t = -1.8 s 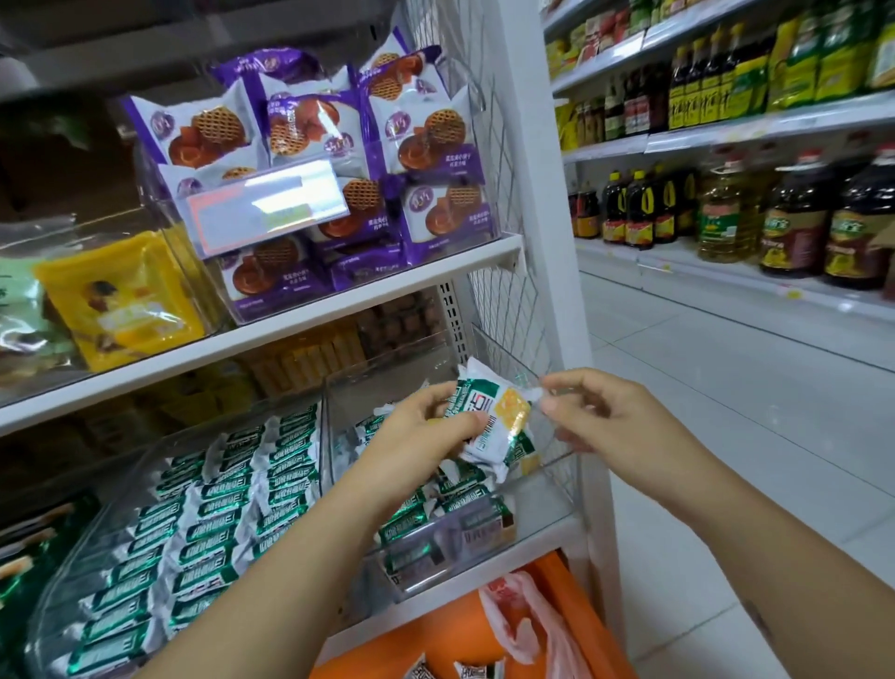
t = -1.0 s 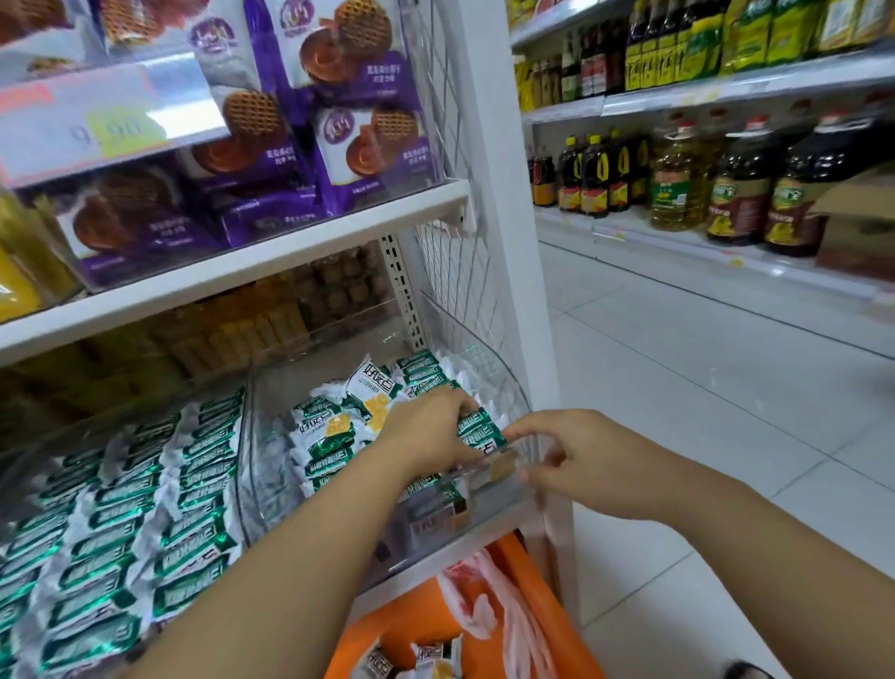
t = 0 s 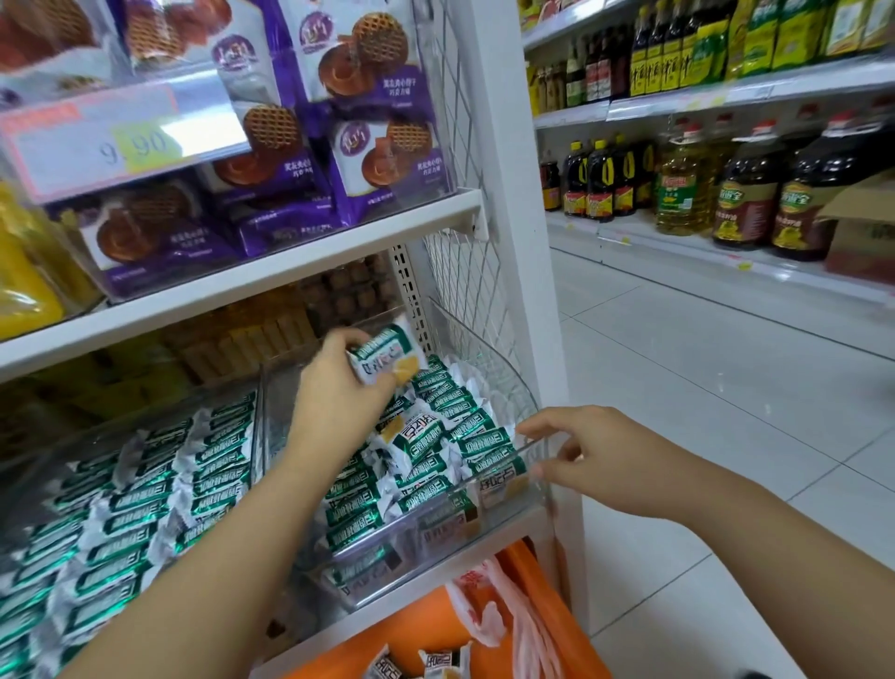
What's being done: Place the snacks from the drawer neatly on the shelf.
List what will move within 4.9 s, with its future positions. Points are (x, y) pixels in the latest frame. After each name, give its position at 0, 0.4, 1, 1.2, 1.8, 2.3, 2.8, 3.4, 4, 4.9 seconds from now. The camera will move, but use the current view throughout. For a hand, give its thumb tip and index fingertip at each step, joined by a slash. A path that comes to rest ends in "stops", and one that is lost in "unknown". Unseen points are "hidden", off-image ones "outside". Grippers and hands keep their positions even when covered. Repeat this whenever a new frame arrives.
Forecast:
green and white snack packet: (387, 354) (497, 438) (504, 443) (499, 443) (489, 438) (486, 442) stops
left hand: (396, 369)/(372, 342) (499, 458)/(473, 432) (504, 455)/(514, 442) (496, 454)/(512, 465) (487, 459)/(497, 419) (467, 440)/(484, 432) (473, 448)/(473, 418) (449, 404)/(465, 386) (463, 413)/(455, 389) (468, 456)/(490, 441)

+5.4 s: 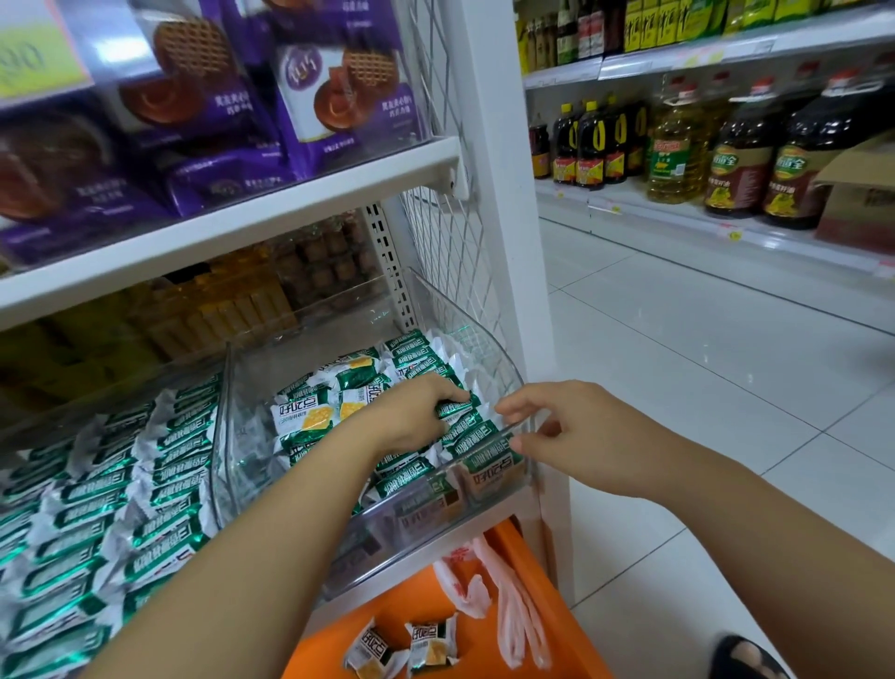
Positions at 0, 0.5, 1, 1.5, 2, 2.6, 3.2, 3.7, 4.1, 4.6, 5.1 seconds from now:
green and white snack packet: hidden hidden (346, 417) (360, 407) (153, 427) (140, 422) (89, 452) (237, 336) (262, 358) (246, 373) (229, 371)
green and white snack packet: hidden hidden (277, 428) (277, 428) (277, 428) (271, 422) (57, 478) (217, 355) (235, 383) (218, 397) (188, 401)
green and white snack packet: hidden hidden hidden hidden hidden hidden hidden (233, 417) (233, 417) (279, 398) (313, 384)
left hand: (445, 422)/(467, 389) (402, 400)/(422, 377) (252, 468)/(269, 461) (205, 429)/(220, 416) (150, 409)/(146, 386) (159, 410)/(154, 391) (127, 424)/(165, 421) (184, 417)/(185, 410) (199, 417)/(198, 410) (200, 423)/(202, 416) (201, 425)/(207, 416)
right hand: (505, 430)/(486, 399) (491, 418)/(468, 390) (368, 437)/(354, 401) (380, 412)/(367, 377) (297, 399)/(273, 348) (310, 422)/(304, 385) (185, 455)/(202, 424) (275, 346)/(295, 301) (298, 382)/(286, 329) (281, 384)/(268, 354) (345, 385)/(353, 352)

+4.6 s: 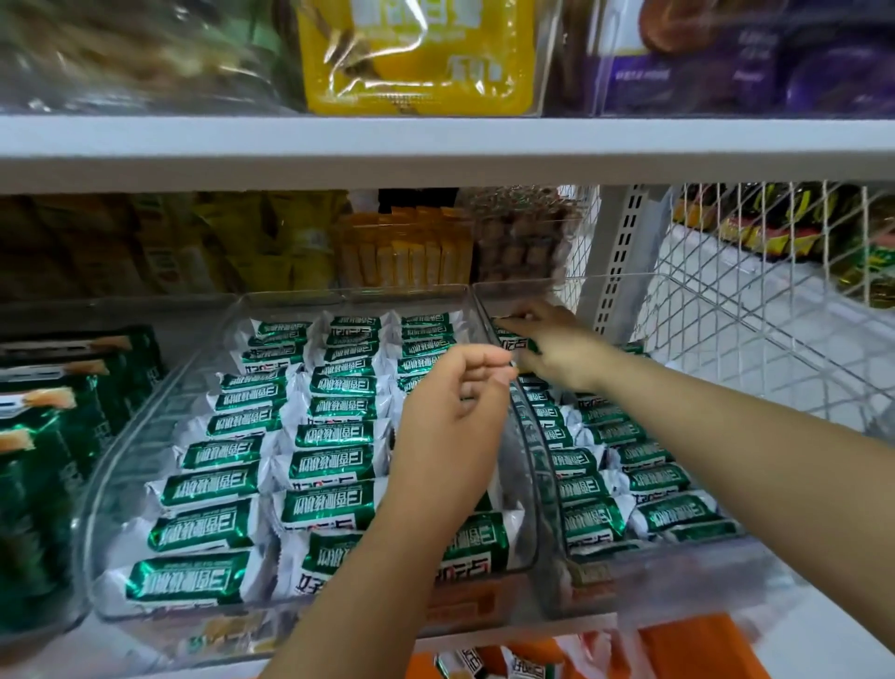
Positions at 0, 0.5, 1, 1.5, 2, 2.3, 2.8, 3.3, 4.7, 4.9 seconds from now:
green and white snack packet: (515, 343) (532, 337) (532, 337) (532, 337) hidden hidden hidden hidden hidden hidden
green and white snack packet: (582, 369) (585, 365) (528, 357) stops
green and white snack packet: (460, 665) (460, 665) (460, 665) (460, 665) (460, 665) (460, 665) outside outside stops
green and white snack packet: (529, 666) (529, 666) (529, 666) (529, 666) (529, 666) outside outside outside stops
left hand: (511, 365)/(523, 359) (509, 368)/(523, 361) (510, 368)/(523, 361) (509, 359)/(531, 355) outside outside outside outside outside outside
right hand: (505, 349)/(492, 313) (584, 376)/(587, 343) (530, 360)/(551, 330) (599, 385)/(595, 354) outside outside/(501, 665) outside outside outside outside

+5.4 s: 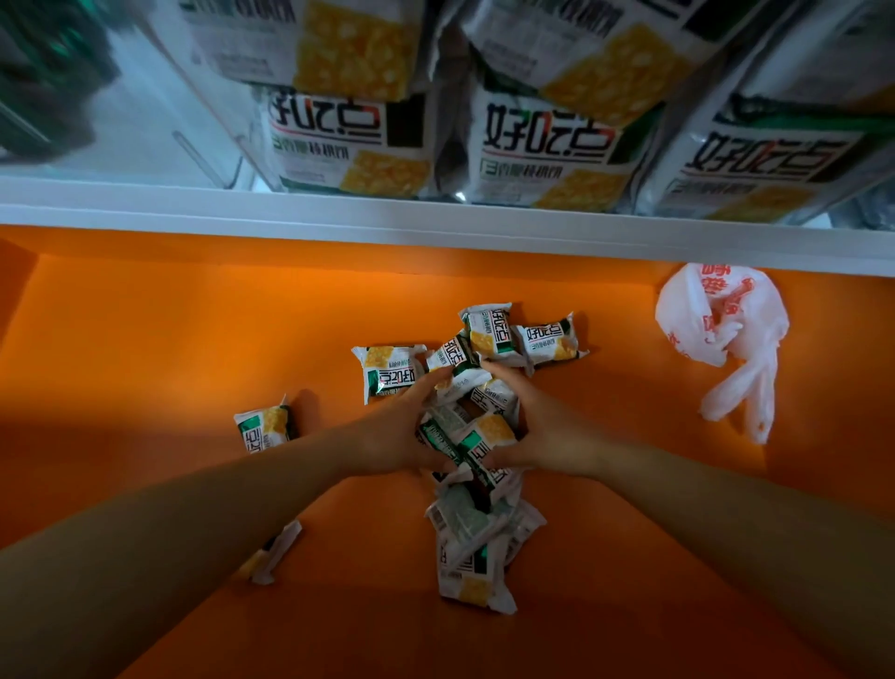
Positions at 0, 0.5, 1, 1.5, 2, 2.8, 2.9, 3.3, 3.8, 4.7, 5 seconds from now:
bunch of snack packets: (471, 423) (495, 428) outside hidden hidden hidden hidden hidden hidden hidden hidden
left hand: (452, 465)/(455, 362) (478, 470)/(476, 359) outside/(664, 373) unknown
right hand: (479, 459)/(478, 354) (506, 471)/(492, 384) outside/(706, 432) unknown

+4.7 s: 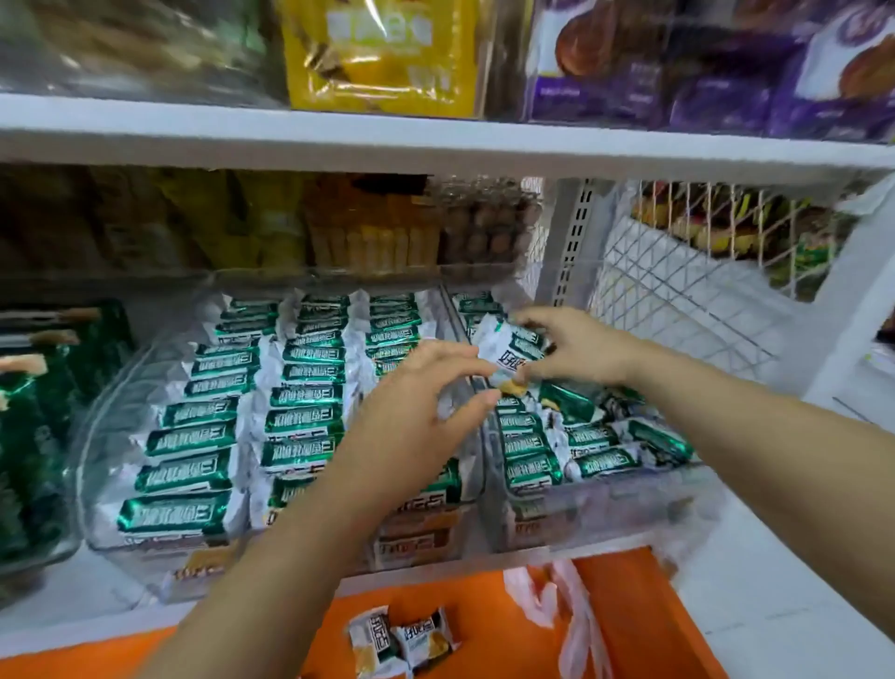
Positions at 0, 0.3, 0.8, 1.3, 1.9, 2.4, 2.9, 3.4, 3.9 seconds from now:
green and white snack packet: (509, 353) (497, 360) (503, 370) (503, 370) (503, 370) hidden hidden hidden hidden
green and white snack packet: (515, 336) (495, 339) (497, 337) (497, 337) (497, 337) (497, 337) (497, 337) hidden hidden
green and white snack packet: hidden hidden (548, 345) (556, 307) (551, 349) (519, 379) (516, 392) stops
green and white snack packet: (568, 402) (568, 402) (568, 402) (568, 402) (568, 402) (568, 397) (567, 393) (608, 316) (567, 351)
right hand: (509, 373)/(504, 313) (493, 368)/(478, 321) (556, 362)/(541, 324) (566, 313)/(563, 291) (543, 341)/(542, 290) (518, 391)/(508, 350) (553, 381)/(551, 322) (626, 307)/(613, 307) (561, 384)/(554, 354)

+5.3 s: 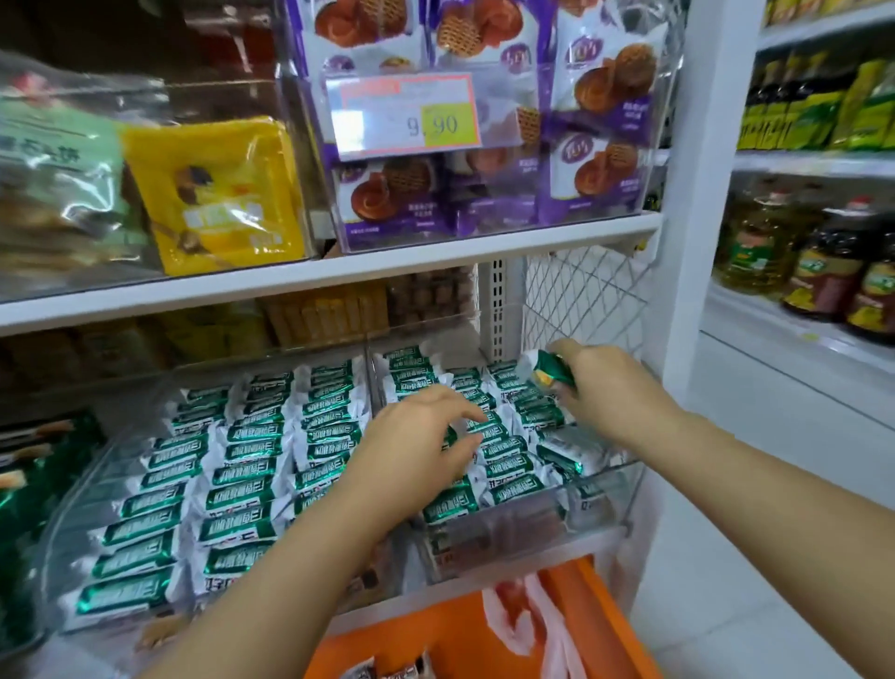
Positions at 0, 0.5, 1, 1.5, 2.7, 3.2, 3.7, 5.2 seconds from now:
green and white snack packet: (550, 371) (683, 451) (679, 425) (567, 454) (446, 475) (485, 451) hidden hidden
green and white snack packet: (571, 451) (572, 454) (552, 408) (531, 436) (440, 457) (473, 424) hidden hidden
green and white snack packet: (359, 671) (359, 671) (359, 671) (359, 671) (359, 671) (359, 671) outside outside
left hand: (478, 430)/(489, 410) (565, 473)/(590, 431) (566, 393)/(566, 380) (608, 497)/(592, 413) (458, 496)/(486, 429) outside outside outside
right hand: (563, 383)/(550, 354) (695, 459)/(700, 392) (694, 435)/(736, 413) (581, 492)/(590, 421) (543, 519)/(520, 490) outside outside outside

